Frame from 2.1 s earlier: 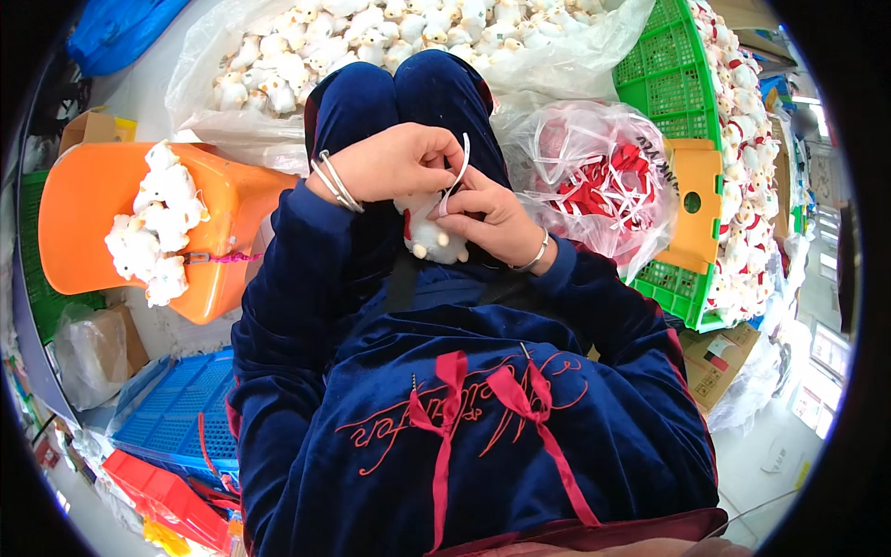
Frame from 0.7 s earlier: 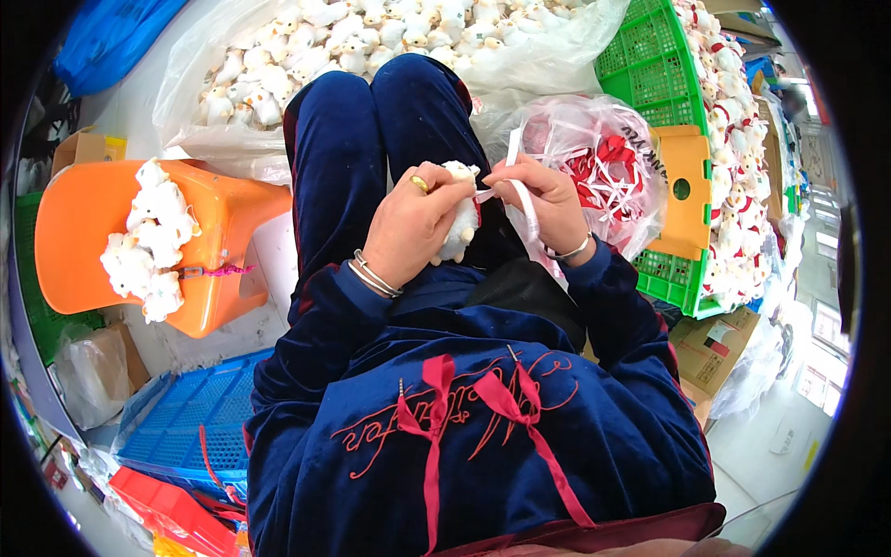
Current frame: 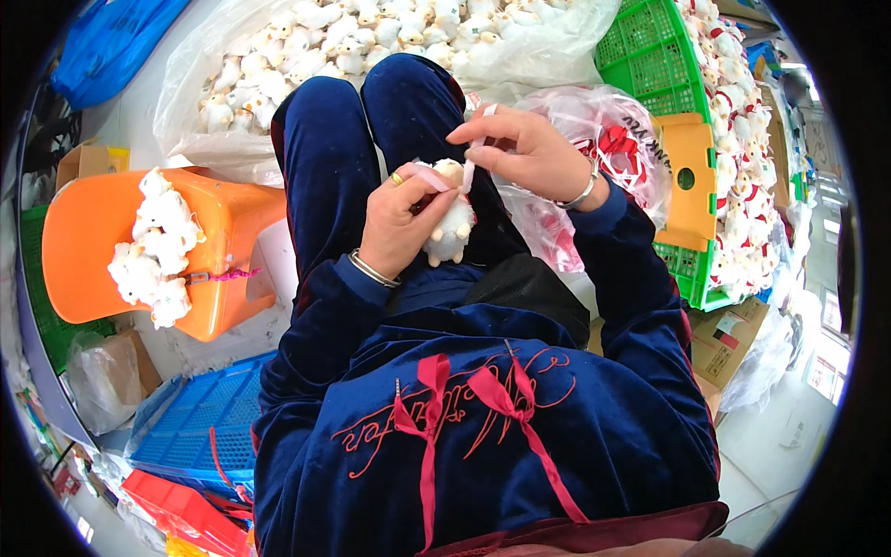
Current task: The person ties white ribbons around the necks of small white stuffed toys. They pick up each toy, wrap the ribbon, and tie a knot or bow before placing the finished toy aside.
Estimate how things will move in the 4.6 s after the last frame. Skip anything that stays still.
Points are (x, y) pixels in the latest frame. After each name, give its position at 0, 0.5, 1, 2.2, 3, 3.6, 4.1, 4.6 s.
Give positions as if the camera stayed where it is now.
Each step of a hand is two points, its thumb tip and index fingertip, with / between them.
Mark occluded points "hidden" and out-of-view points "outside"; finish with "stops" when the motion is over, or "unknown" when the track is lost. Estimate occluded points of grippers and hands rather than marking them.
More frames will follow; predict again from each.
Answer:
white ribbon with red cape: (459, 185) (458, 189) (449, 194) (440, 197) (455, 197) (454, 197) (458, 196) (455, 204)
left hand: (451, 197)/(450, 188) (441, 201)/(446, 185) (442, 204)/(446, 187) (448, 199)/(447, 191) (447, 212)/(444, 203) (437, 218)/(438, 208) (437, 221)/(437, 213) (438, 216)/(440, 200)
right hand: (471, 153)/(458, 149) (521, 154)/(517, 131) (460, 188)/(461, 169) (452, 190)/(458, 177) (472, 193)/(474, 193) (479, 172)/(487, 171) (487, 165)/(482, 174) (449, 211)/(447, 197)

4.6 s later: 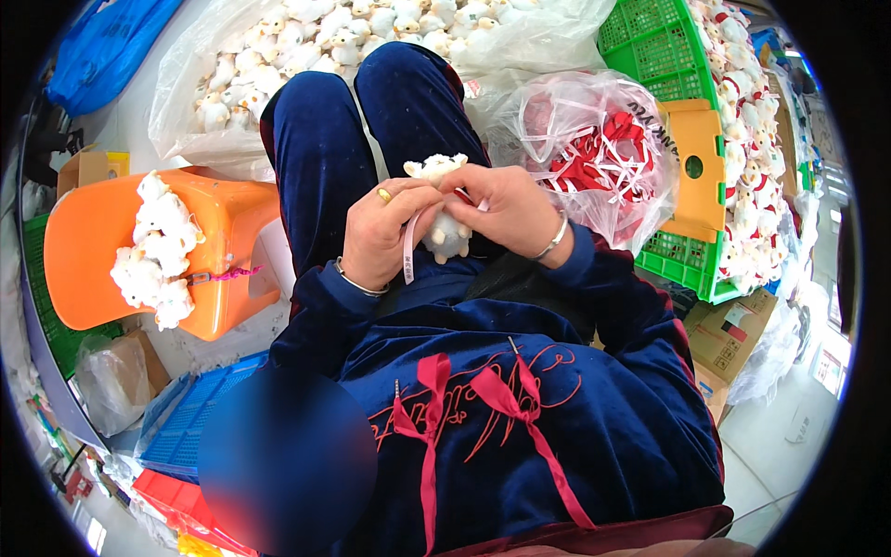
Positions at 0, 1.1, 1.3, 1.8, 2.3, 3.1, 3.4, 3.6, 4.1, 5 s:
small white stuffed lamb: (445, 217) (446, 211) (447, 210) (451, 211) (457, 215) (464, 211) stops
white ribbon with red cape: (452, 196) (443, 204) (447, 199) (454, 190) (458, 188) (465, 183) (467, 182) (465, 182) (466, 186) (472, 188)
left hand: (435, 210)/(436, 194) (439, 223)/(427, 208) (440, 213)/(444, 209) (445, 198)/(448, 195) (454, 203)/(457, 185) (464, 194)/(469, 179) (465, 198)/(468, 184) (465, 196)/(467, 183) (457, 196)/(456, 191) (453, 193)/(454, 190)
right hand: (446, 205)/(444, 190) (454, 204)/(456, 193) (457, 201)/(460, 192) (455, 192)/(458, 192) (464, 189)/(463, 190) (472, 181)/(483, 175) (471, 182)/(474, 180) (468, 182)/(469, 181) (483, 185)/(482, 189) (488, 200)/(488, 208)

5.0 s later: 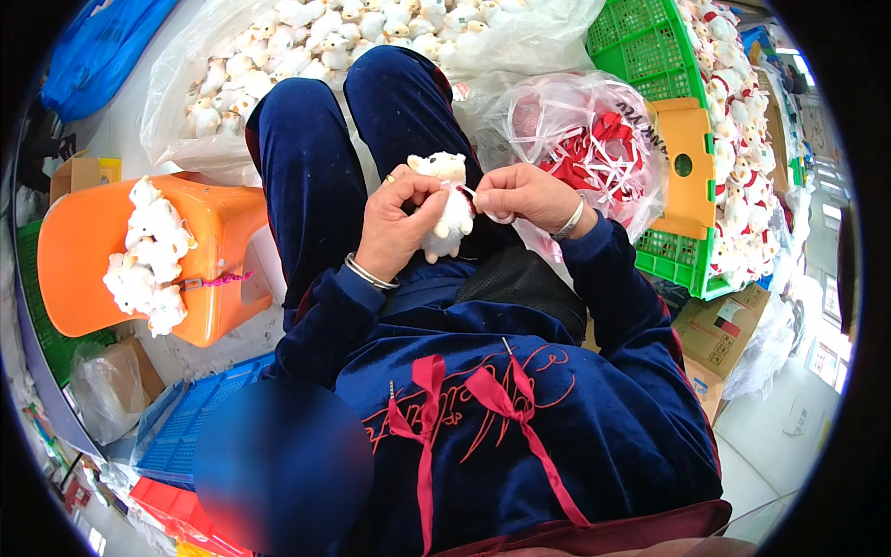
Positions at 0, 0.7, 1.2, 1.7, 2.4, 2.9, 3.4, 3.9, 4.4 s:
right hand: (478, 202)/(477, 210) (457, 191)/(455, 176) (480, 206)/(474, 204) (464, 192)/(454, 183) (467, 190)/(464, 177) (465, 188)/(465, 177) (459, 181)/(461, 179) (466, 200)/(466, 191) (462, 187)/(460, 174)

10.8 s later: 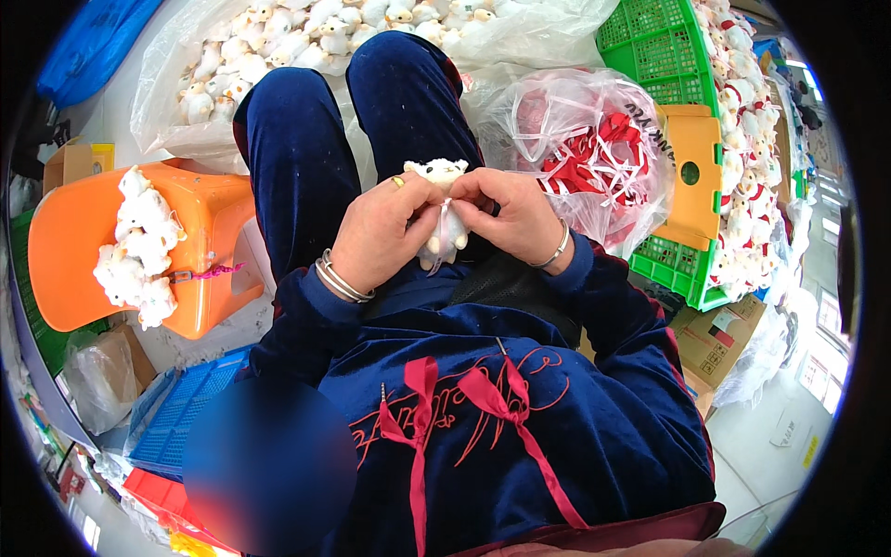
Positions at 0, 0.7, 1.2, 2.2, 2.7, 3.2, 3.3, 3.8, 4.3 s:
small white stuffed lamb: (443, 220) (447, 217) (443, 218) (440, 218) (444, 214) (431, 210) (424, 209) (414, 188) (355, 106)
white ribbon with red cape: (447, 203) (455, 202) (447, 202) (448, 203) (445, 204) (431, 207) (424, 206) (421, 198) (357, 100)
left hand: (435, 212)/(433, 203) (443, 208)/(442, 200) (438, 208)/(439, 197) (438, 210)/(434, 203) (427, 212)/(420, 205) (437, 226)/(407, 203) (430, 221)/(400, 203) (420, 216)/(392, 200) (348, 121)/(325, 121)
right hand: (456, 210)/(452, 197) (468, 207)/(470, 197) (458, 204)/(459, 198) (457, 210)/(461, 204) (477, 209)/(475, 198) (460, 208)/(451, 193) (451, 213)/(450, 192) (448, 167)/(435, 179) (385, 85)/(385, 95)

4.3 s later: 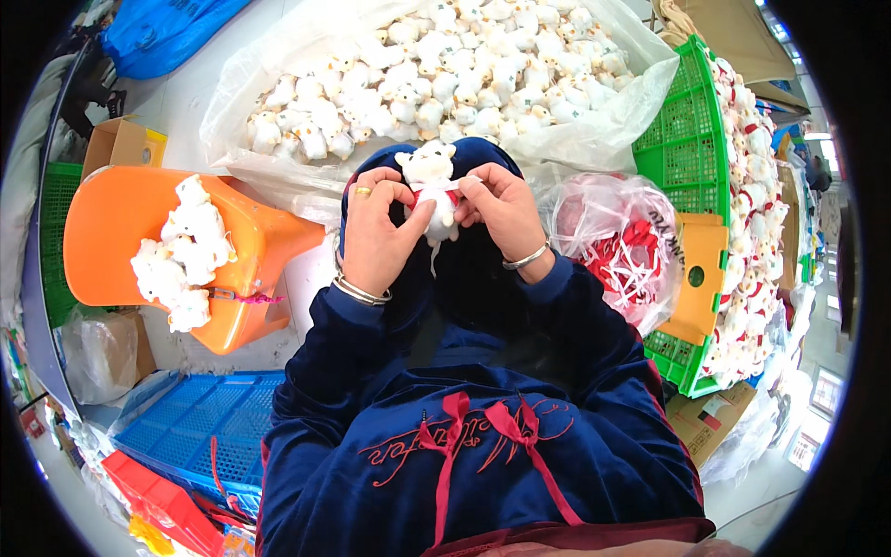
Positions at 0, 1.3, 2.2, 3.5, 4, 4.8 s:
small white stuffed lamb: (433, 192) (442, 197) (440, 202) (441, 202) stops
white ribbon with red cape: (436, 188) (445, 193) (443, 200) (441, 198) (443, 206) (454, 214)
left hand: (425, 204)/(405, 199) (424, 200)/(423, 193) (423, 203)/(420, 200) (424, 206)/(421, 207) (436, 218)/(424, 212) (436, 215)/(427, 221)
right hand: (462, 180)/(459, 188) (464, 185)/(461, 192) (464, 197)/(459, 189) (458, 185)/(458, 192) (456, 212)/(462, 229) (469, 216)/(461, 206)

